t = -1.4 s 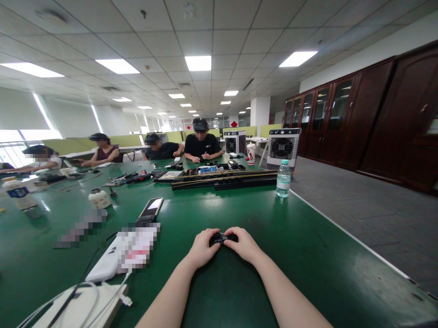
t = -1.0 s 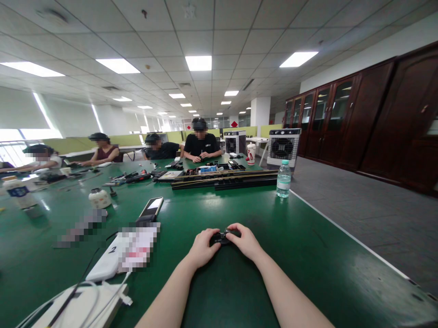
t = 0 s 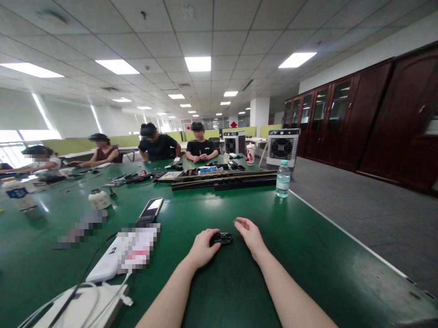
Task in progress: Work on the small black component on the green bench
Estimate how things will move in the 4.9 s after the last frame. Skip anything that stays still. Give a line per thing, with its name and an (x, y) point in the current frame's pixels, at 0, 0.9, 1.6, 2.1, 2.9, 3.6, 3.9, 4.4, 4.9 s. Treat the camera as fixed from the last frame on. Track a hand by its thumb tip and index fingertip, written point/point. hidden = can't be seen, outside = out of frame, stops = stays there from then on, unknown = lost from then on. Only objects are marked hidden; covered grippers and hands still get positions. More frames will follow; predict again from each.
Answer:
tiny dark insert piece: (235, 223) (236, 223) (236, 224) (235, 224) (234, 223) (232, 224) (229, 226) (228, 227) (227, 231)
right hand: (235, 222)/(235, 219) (236, 221)/(235, 219) (235, 221)/(235, 220) (235, 221)/(235, 220) (235, 222)/(235, 220) (231, 224)/(232, 221) (230, 228)/(229, 223) (229, 229)/(229, 224) (228, 234)/(226, 228)

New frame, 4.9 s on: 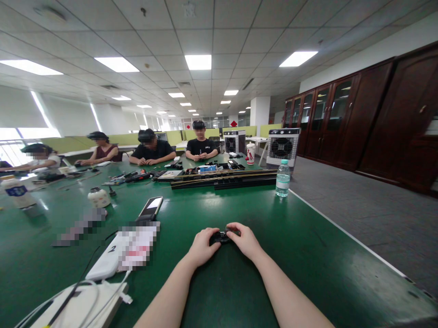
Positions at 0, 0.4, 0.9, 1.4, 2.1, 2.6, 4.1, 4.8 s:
right hand: (228, 233)/(225, 227) (226, 239)/(222, 234) (227, 243)/(222, 238) (230, 244)/(224, 231) stops

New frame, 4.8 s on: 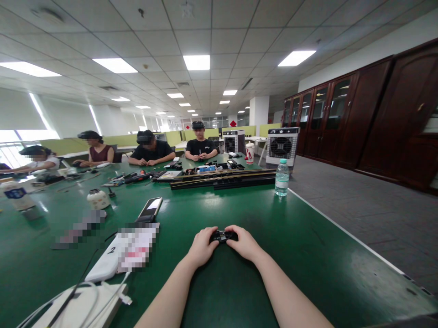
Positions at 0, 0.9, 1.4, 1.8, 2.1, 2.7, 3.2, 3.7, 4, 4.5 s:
right hand: (230, 242)/(225, 231) (226, 241)/(223, 235) (228, 232)/(227, 228) (232, 226)/(232, 221) (232, 223)/(232, 219) (234, 223)/(233, 219) (234, 222)/(233, 219) (230, 225)/(231, 221) (228, 230)/(226, 225) (226, 241)/(222, 236)

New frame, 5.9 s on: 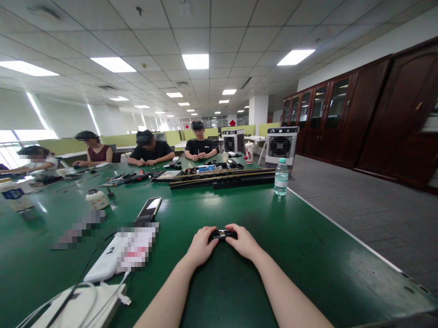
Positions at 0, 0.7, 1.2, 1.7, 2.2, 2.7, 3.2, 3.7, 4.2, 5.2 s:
tiny dark insert piece: hidden hidden hidden hidden hidden hidden hidden hidden (227, 225) (236, 221)
right hand: (227, 239)/(225, 228) (227, 238)/(224, 229) (227, 238)/(225, 228) (227, 238)/(225, 228) (227, 237)/(225, 228) (227, 237)/(225, 228) (225, 243)/(222, 236) (225, 239)/(222, 235) (228, 228)/(227, 225) (238, 217)/(236, 217)

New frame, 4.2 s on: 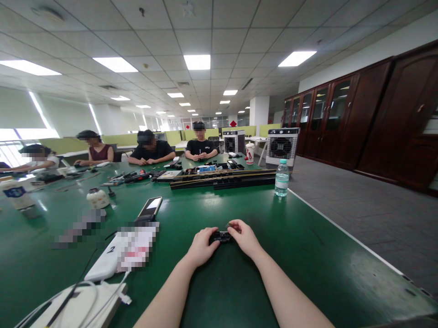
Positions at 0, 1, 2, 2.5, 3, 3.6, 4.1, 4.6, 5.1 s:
tiny dark insert piece: (228, 226) (237, 222) (229, 223) (223, 233) hidden hidden hidden hidden hidden
right hand: (228, 229)/(228, 225) (238, 218)/(236, 217) (230, 225)/(229, 221) (225, 237)/(222, 232) (225, 242)/(221, 236) (228, 240)/(224, 229) stops

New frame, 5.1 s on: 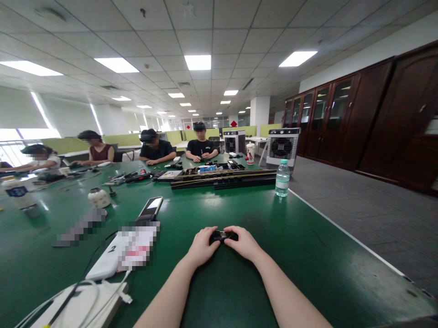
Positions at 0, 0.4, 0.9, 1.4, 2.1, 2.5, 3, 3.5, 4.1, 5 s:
tiny dark insert piece: hidden hidden (225, 231) (233, 222) (236, 222) (232, 222) (224, 231) hidden hidden hidden
right hand: (227, 241)/(223, 231) (226, 243)/(223, 236) (227, 235)/(226, 230) (234, 223)/(235, 219) (236, 221)/(236, 219) (232, 222)/(233, 218) (227, 234)/(225, 228) (226, 242)/(222, 236) (227, 244)/(221, 234) (227, 238)/(224, 230)

